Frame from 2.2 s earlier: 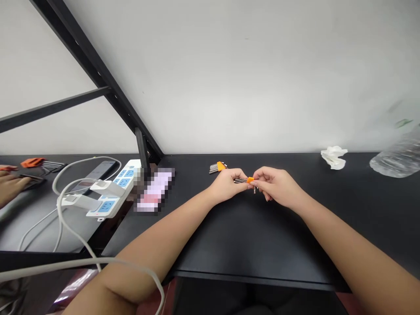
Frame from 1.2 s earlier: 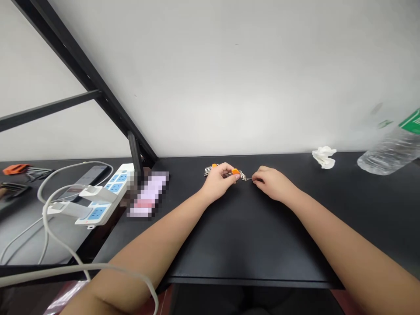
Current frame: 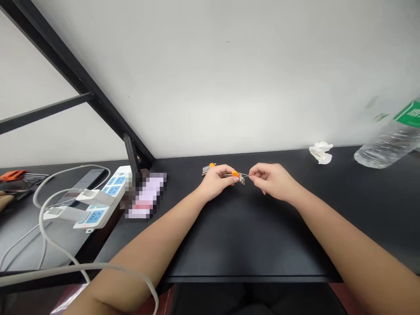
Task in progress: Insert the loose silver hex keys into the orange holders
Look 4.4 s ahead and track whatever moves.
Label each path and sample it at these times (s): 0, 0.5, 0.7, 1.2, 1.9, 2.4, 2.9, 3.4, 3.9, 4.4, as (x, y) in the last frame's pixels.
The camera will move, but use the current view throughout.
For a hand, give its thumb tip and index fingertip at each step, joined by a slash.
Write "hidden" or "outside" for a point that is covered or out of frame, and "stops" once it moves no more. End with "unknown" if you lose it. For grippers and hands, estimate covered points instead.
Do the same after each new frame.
left hand: (242, 179)/(237, 177) (242, 179)/(237, 178) (242, 180)/(237, 179) (244, 185)/(236, 187) (240, 174)/(234, 175) (237, 171)/(236, 174) (237, 170)/(233, 173) (237, 172)/(231, 173) (239, 173)/(235, 173) (240, 173)/(237, 176)
right hand: (252, 180)/(251, 182) (252, 180)/(251, 182) (253, 179)/(252, 181) (242, 183)/(244, 183) (256, 179)/(255, 180) (260, 182)/(261, 181) (254, 180)/(246, 172) (251, 176)/(246, 171) (248, 181)/(239, 172) (252, 177)/(244, 173)

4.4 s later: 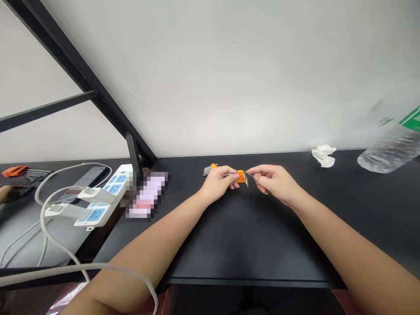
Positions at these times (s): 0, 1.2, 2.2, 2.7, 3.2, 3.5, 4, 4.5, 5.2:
orange hex key holder: (241, 177) (242, 180) (246, 183) (240, 174) (242, 178) (240, 179) (238, 176) (236, 179) (259, 173)
left hand: (243, 174)/(239, 177) (243, 176)/(239, 179) (247, 181)/(243, 181) (243, 173)/(236, 171) (244, 175)/(243, 170) (246, 177)/(241, 176) (244, 175)/(237, 177) (242, 175)/(235, 176) (222, 172)/(218, 160)
right hand: (254, 179)/(247, 175) (258, 177)/(251, 176) (251, 177)/(251, 176) (245, 177)/(249, 172) (243, 183)/(241, 180) (244, 184)/(241, 179) (249, 178)/(249, 184) (246, 181)/(240, 182) (261, 170)/(263, 174)

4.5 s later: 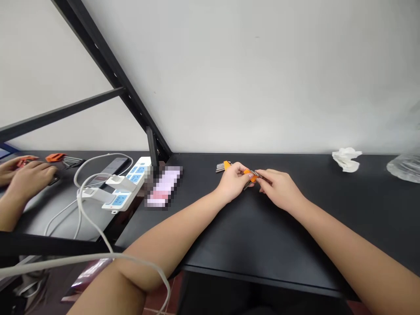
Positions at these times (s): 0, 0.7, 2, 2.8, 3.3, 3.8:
orange hex key holder: (250, 176) (272, 172) (279, 169) stops
orange hex key holder: (227, 165) (229, 165) (243, 185) (242, 182) (241, 183) (244, 185)
large silver hex key: hidden hidden (255, 187) (256, 187) (265, 194) (265, 194)
left hand: (256, 172)/(248, 173) (235, 168)/(231, 156) (244, 190)/(243, 183) (241, 188)/(241, 181) (241, 189)/(241, 181) (244, 192)/(243, 183)
right hand: (259, 178)/(253, 179) (275, 169)/(276, 174) (266, 183)/(266, 184) (265, 190)/(266, 189) (269, 186)/(270, 188) (261, 189)/(261, 187)

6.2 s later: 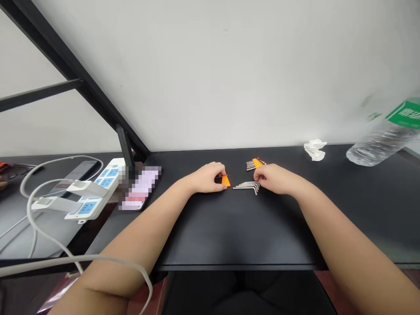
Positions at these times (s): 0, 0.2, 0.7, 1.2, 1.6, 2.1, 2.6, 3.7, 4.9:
orange hex key holder: (226, 181) (225, 181) (229, 181) (227, 181) (227, 181) (227, 181) (224, 174) (231, 171) (228, 170)
large silver hex key: (245, 188) (245, 188) (245, 188) (245, 188) (245, 188) (245, 188) (239, 192) (240, 177) (234, 176)
silver hex key: (247, 186) (247, 186) (247, 186) (247, 186) (247, 186) (247, 186) (247, 186) (247, 186) (239, 171)
thin silver hex key: hidden hidden hidden (245, 169) (254, 179) (248, 182) hidden hidden hidden
left hand: (226, 188)/(224, 179) (227, 188)/(225, 178) (228, 189)/(225, 179) (228, 189)/(224, 179) (228, 189)/(224, 179) (227, 188)/(225, 178) (223, 181)/(227, 169) (233, 181)/(237, 166) (229, 178)/(232, 163)
right hand: (264, 181)/(260, 185) (262, 180)/(259, 185) (231, 175)/(231, 178) (255, 171)/(255, 175) (265, 176)/(264, 179) (259, 182)/(256, 186) (250, 191)/(250, 194) (238, 177)/(237, 171) (249, 171)/(245, 176)

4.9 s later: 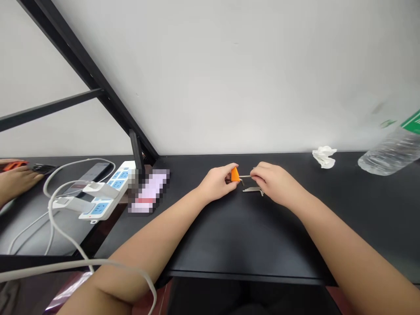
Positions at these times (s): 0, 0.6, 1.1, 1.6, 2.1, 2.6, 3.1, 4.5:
silver hex key: (253, 190) (253, 190) (249, 189) (245, 174) (245, 175) hidden hidden hidden
right hand: (257, 177)/(252, 181) (253, 183)/(252, 183) (259, 186)/(259, 188) (255, 174)/(249, 178) (255, 175)/(247, 177) (249, 179)/(243, 181) (262, 192)/(262, 196) (264, 187)/(262, 190)

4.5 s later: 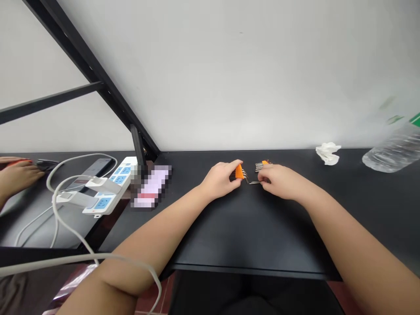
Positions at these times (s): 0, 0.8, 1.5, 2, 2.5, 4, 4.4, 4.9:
small silver hex key: (255, 183) (253, 181) (248, 171) hidden hidden hidden hidden hidden
thin silver hex key: hidden hidden (254, 181) (254, 181) (255, 180) (249, 171) stops
left hand: (239, 179)/(243, 163) (239, 179)/(243, 165) (240, 182)/(245, 167) (239, 180)/(244, 162) (240, 178)/(246, 171) stops
right hand: (266, 182)/(264, 186) (263, 182)/(263, 185) (257, 173)/(253, 177) (260, 180)/(261, 182) (264, 183)/(265, 186) (256, 172)/(253, 177) (249, 170)/(245, 174) (250, 171)/(252, 176)

